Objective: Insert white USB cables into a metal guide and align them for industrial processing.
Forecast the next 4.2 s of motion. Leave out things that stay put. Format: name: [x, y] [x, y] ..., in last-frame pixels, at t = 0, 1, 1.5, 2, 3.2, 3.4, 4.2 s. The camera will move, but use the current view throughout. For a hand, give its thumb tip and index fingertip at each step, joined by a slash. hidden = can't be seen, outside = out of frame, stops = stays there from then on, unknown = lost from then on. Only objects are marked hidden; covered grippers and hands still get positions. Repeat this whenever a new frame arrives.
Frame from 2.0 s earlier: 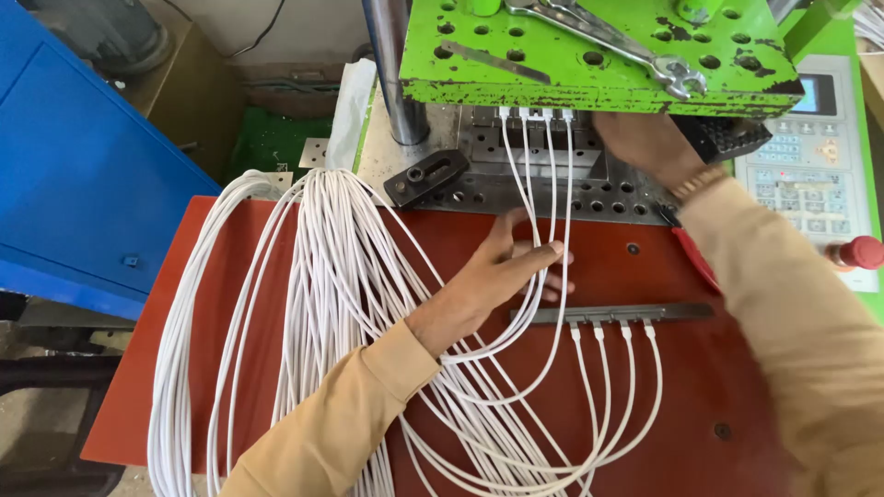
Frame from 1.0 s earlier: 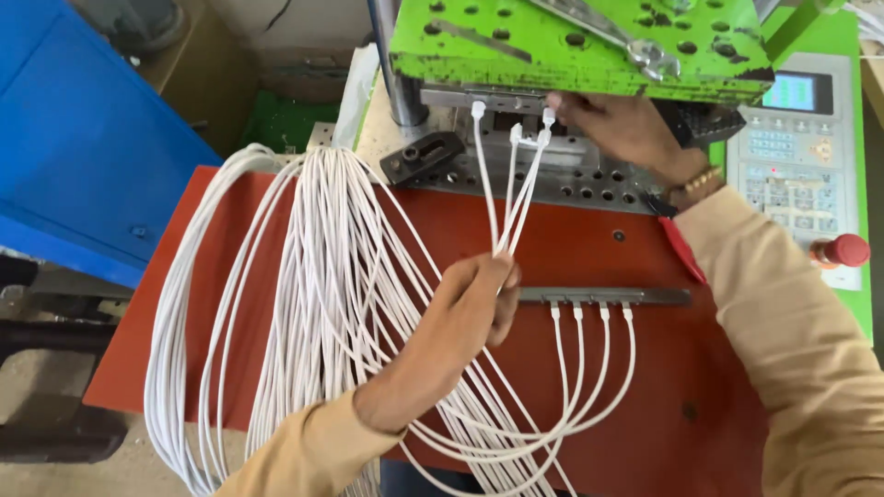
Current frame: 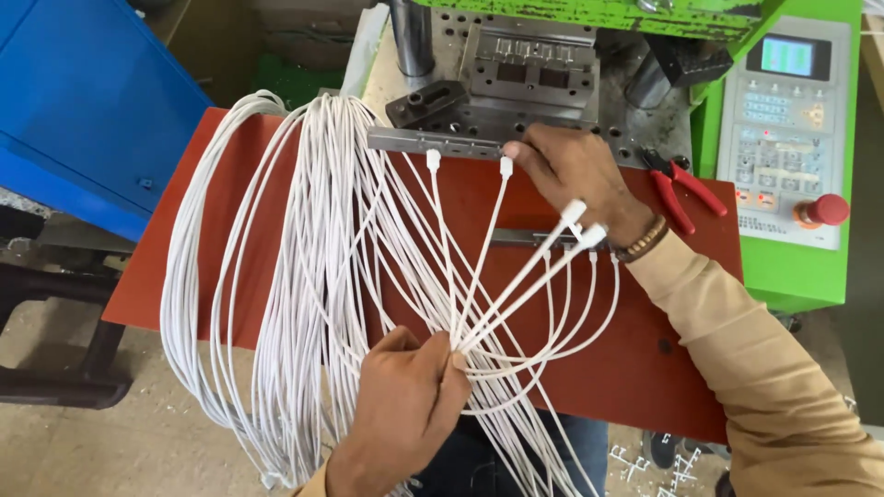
grey metal guide bar: [459, 146] [506, 180] stops
bunch of four white USB cables: [460, 342] [444, 442] [290, 415] hidden hidden hidden hidden
bunch of four white USB cables: [544, 359] [544, 359] [544, 359] [544, 359] [501, 218] [504, 222] [508, 232]
left hand: [462, 356]/[446, 385] [392, 439]/[380, 459] [276, 446]/[275, 437] unknown
right hand: [508, 149]/[542, 162] [542, 189]/[564, 175] [593, 205]/[596, 194] [631, 263]/[609, 231] [580, 88]/[580, 73] [582, 74]/[579, 61] [553, 98]/[529, 77]

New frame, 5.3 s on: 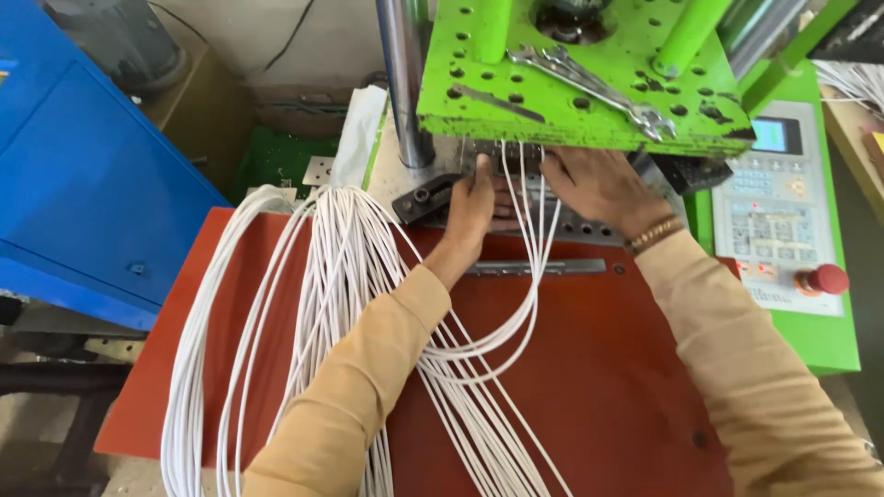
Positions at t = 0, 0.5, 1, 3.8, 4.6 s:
bunch of four white USB cables: [529, 297] [530, 294] [540, 296] [558, 292] [558, 292]
left hand: [486, 156]/[517, 186] [501, 157]/[521, 185] [548, 196]/[547, 200] unknown
right hand: [545, 164]/[548, 144] [546, 173]/[547, 138] [566, 176]/[553, 146] unknown

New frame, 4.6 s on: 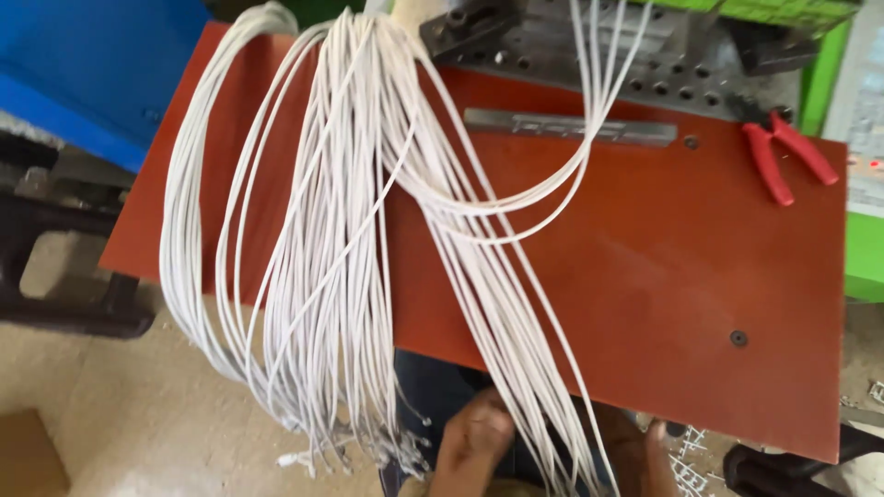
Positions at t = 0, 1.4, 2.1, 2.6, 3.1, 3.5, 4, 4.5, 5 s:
grey metal guide bar: [569, 127] [569, 127] [569, 127] [569, 127] [551, 115] [648, 185] [643, 180] [620, 181] [640, 180]
bunch of four white USB cables: hidden [681, 485] [599, 395] [639, 347] [580, 267] [616, 329] stops
left hand: [530, 480]/[533, 455] outside [782, 427]/[756, 438] [748, 247]/[734, 227] [612, 145]/[662, 95] [668, 194]/[677, 169] [598, 202]/[605, 179] [583, 207]/[603, 171] [584, 204]/[598, 172]
right hand: [596, 424]/[605, 398] outside outside [791, 248]/[797, 187] [710, 214]/[712, 192] [681, 241]/[689, 215] [674, 196]/[686, 179] [647, 186]/[650, 169] [680, 196]/[675, 157]

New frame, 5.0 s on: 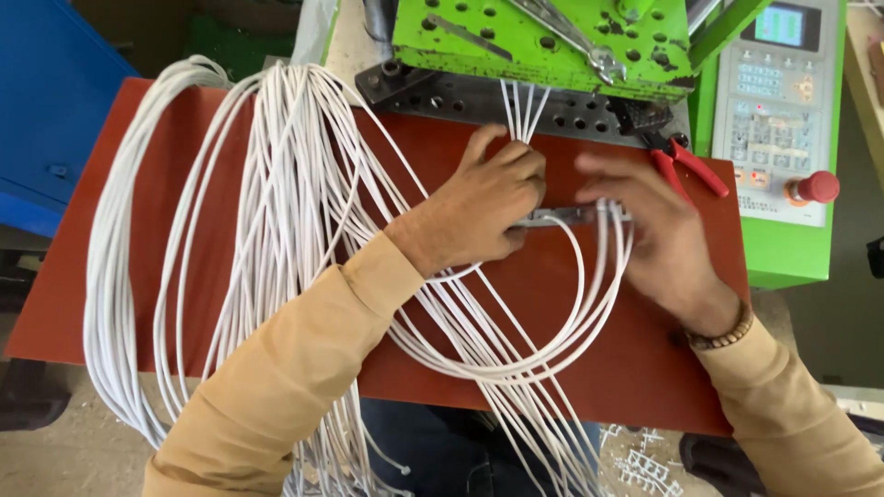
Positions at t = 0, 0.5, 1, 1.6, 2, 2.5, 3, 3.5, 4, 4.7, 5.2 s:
grey metal guide bar: [555, 217] [552, 211] [553, 212] [547, 212] [565, 209] [575, 209] [568, 209] [557, 208] [563, 211] [579, 208] [576, 211]
right hand: [592, 226]/[582, 194] [588, 222]/[592, 189] [595, 224]/[588, 200] [592, 231]/[573, 207] [615, 229]/[638, 195] [672, 209]/[708, 203] [623, 222]/[628, 194] [605, 239]/[593, 216] [614, 229]/[598, 198] [764, 351]/[750, 304] [621, 216]/[618, 204]

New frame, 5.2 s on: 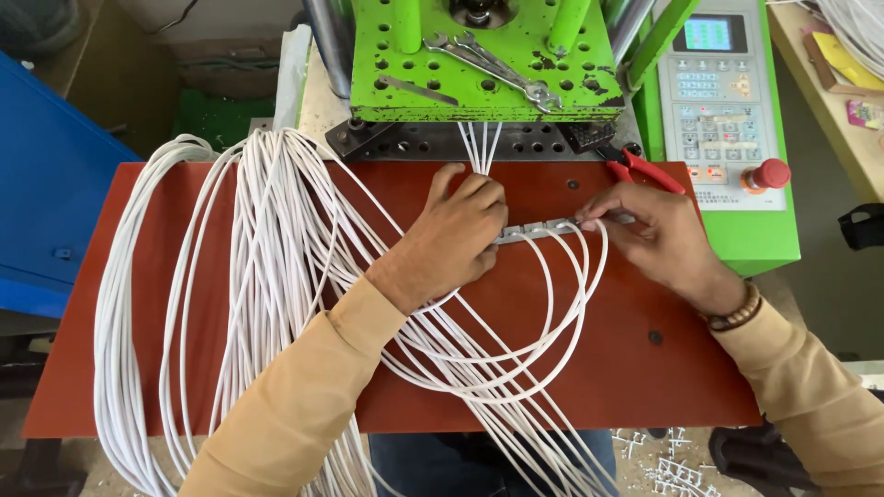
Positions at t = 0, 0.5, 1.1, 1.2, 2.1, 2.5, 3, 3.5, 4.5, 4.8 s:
bunch of four white USB cables: [532, 366] [536, 374] [536, 376] [535, 375] [541, 396] stops
left hand: [488, 256]/[495, 225] [489, 249]/[497, 224] [489, 250]/[500, 222] [487, 253]/[498, 222] [512, 259]/[495, 242] [508, 257]/[497, 242] [505, 258]/[502, 236] [503, 257]/[521, 257] [495, 254]/[513, 259] [492, 257]/[520, 252]
right hand: [594, 228]/[589, 217] [591, 230]/[585, 216] [589, 240]/[576, 216] [591, 239]/[580, 217] [591, 254]/[586, 243] stops

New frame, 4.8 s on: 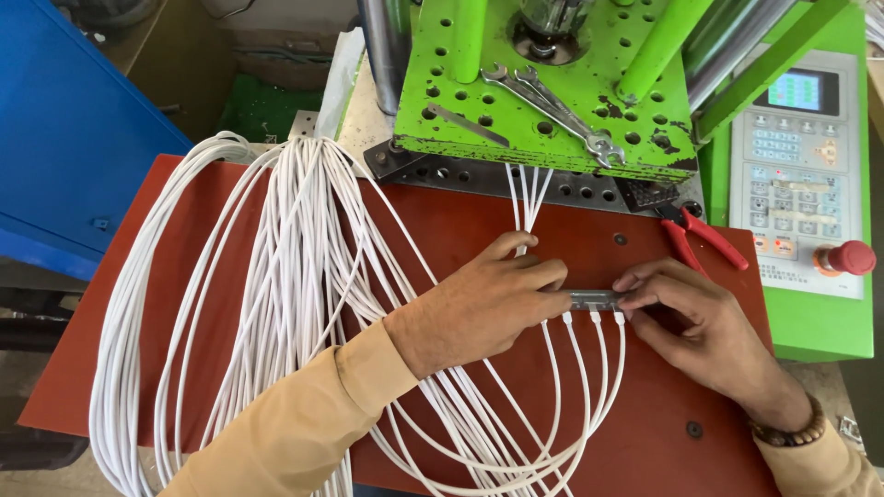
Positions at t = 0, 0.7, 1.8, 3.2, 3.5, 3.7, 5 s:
grey metal guide bar: [588, 300] [586, 301] [566, 328] [566, 328] [566, 328] [566, 328] [545, 323]
bunch of four white USB cables: [526, 214] [526, 214] [504, 228] [491, 308] [497, 293] [488, 295] hidden
left hand: [526, 311]/[557, 312] [532, 313]/[554, 309] [515, 295]/[516, 276] [522, 263]/[486, 210] [516, 255]/[520, 248] [507, 245]/[524, 263] unknown
right hand: [634, 322]/[627, 307] [637, 321]/[625, 303] [538, 149]/[559, 140] [589, 137]/[589, 122] [567, 90]/[572, 86] [576, 98]/[580, 74] [635, 349]/[601, 306]

